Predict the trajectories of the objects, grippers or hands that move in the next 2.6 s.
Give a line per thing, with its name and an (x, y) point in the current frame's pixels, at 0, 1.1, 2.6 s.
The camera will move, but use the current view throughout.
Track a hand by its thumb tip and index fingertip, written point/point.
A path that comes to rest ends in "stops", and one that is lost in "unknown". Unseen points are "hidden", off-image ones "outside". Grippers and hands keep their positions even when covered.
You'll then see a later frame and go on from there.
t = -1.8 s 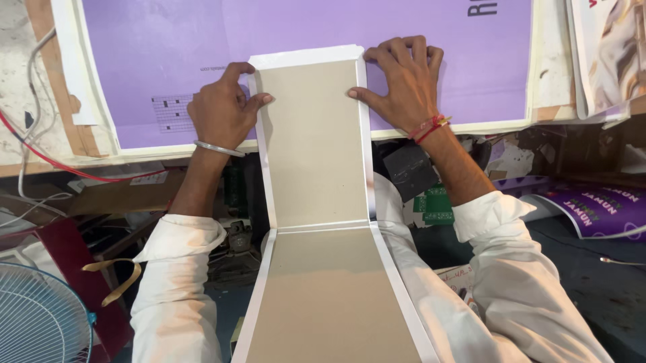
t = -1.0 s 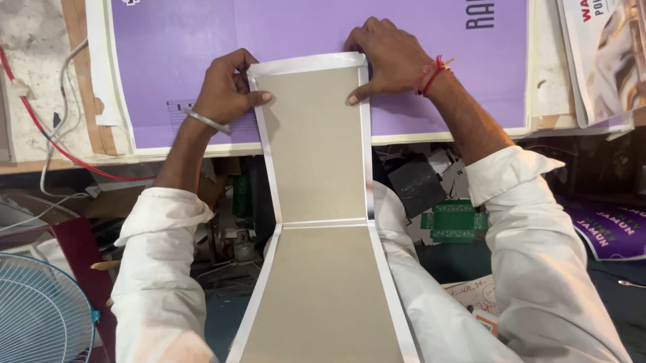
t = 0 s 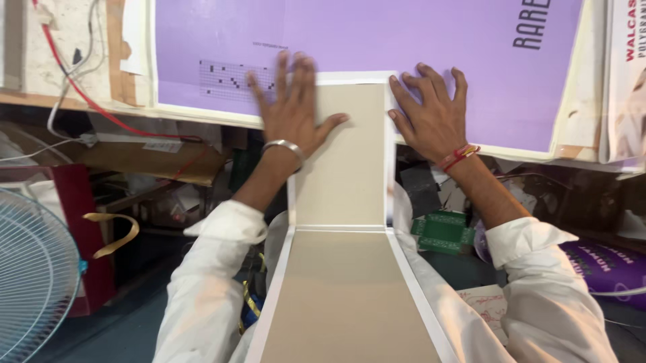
white-edged Walcast cardboard folder cover: (341, 229) (373, 7) (333, 135)
left hand: (347, 116)/(310, 62) (272, 162)/(270, 156) (260, 15)/(235, 18)
right hand: (389, 112)/(391, 80) (466, 131)/(482, 117) unknown

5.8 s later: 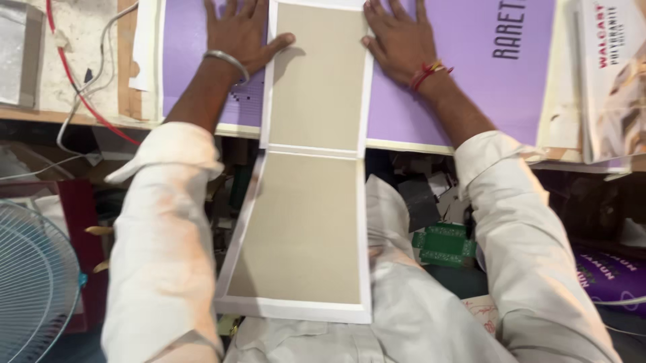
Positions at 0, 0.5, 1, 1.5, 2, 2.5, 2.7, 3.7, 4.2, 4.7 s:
white-edged Walcast cardboard folder cover: (313, 152) (305, 157) (346, 2) hidden hidden hidden hidden hidden hidden hidden
white-edged Walcast cardboard folder cover: (616, 76) (616, 76) (616, 76) (514, 61) (411, 47) (379, 46) (376, 41) (410, 80) (391, 55) (355, 56)
left hand: (289, 39)/outside (270, 154)/(261, 116) (283, 18)/outside (439, 34)/(436, 28) (256, 37)/(297, 25) (268, 88)/(284, 51) (331, 105)/(288, 63) (264, 98)/(243, 82) (314, 50)/outside (283, 33)/outside
right hand: (364, 43)/(368, 7) (371, 68)/(377, 26) (539, 113)/(536, 104) unknown

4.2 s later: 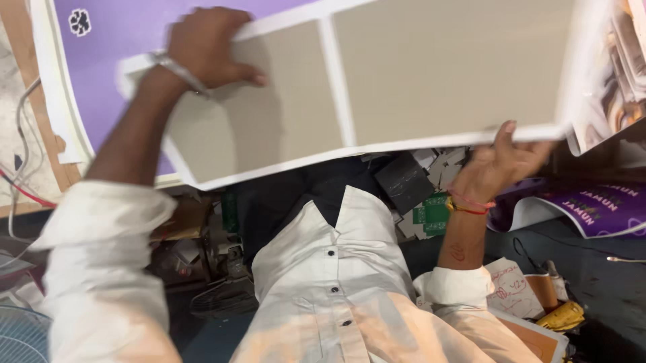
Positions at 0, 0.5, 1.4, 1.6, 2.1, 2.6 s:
white-edged Walcast cardboard folder cover: (338, 83) (307, 82) (315, 110) (321, 114) (313, 111) (305, 113)
left hand: (263, 86)/(250, 18) (228, 76)/(211, 28) (222, 123)/(178, 83) (231, 95)/(205, 53) (328, 90)/(305, 36) (181, 97)/(126, 69)
right hand: (510, 131)/(555, 119) (379, 46)/outside (400, 93)/(415, 32) (374, 95)/(361, 18) (333, 115)/(324, 49) (404, 65)/(433, 1)

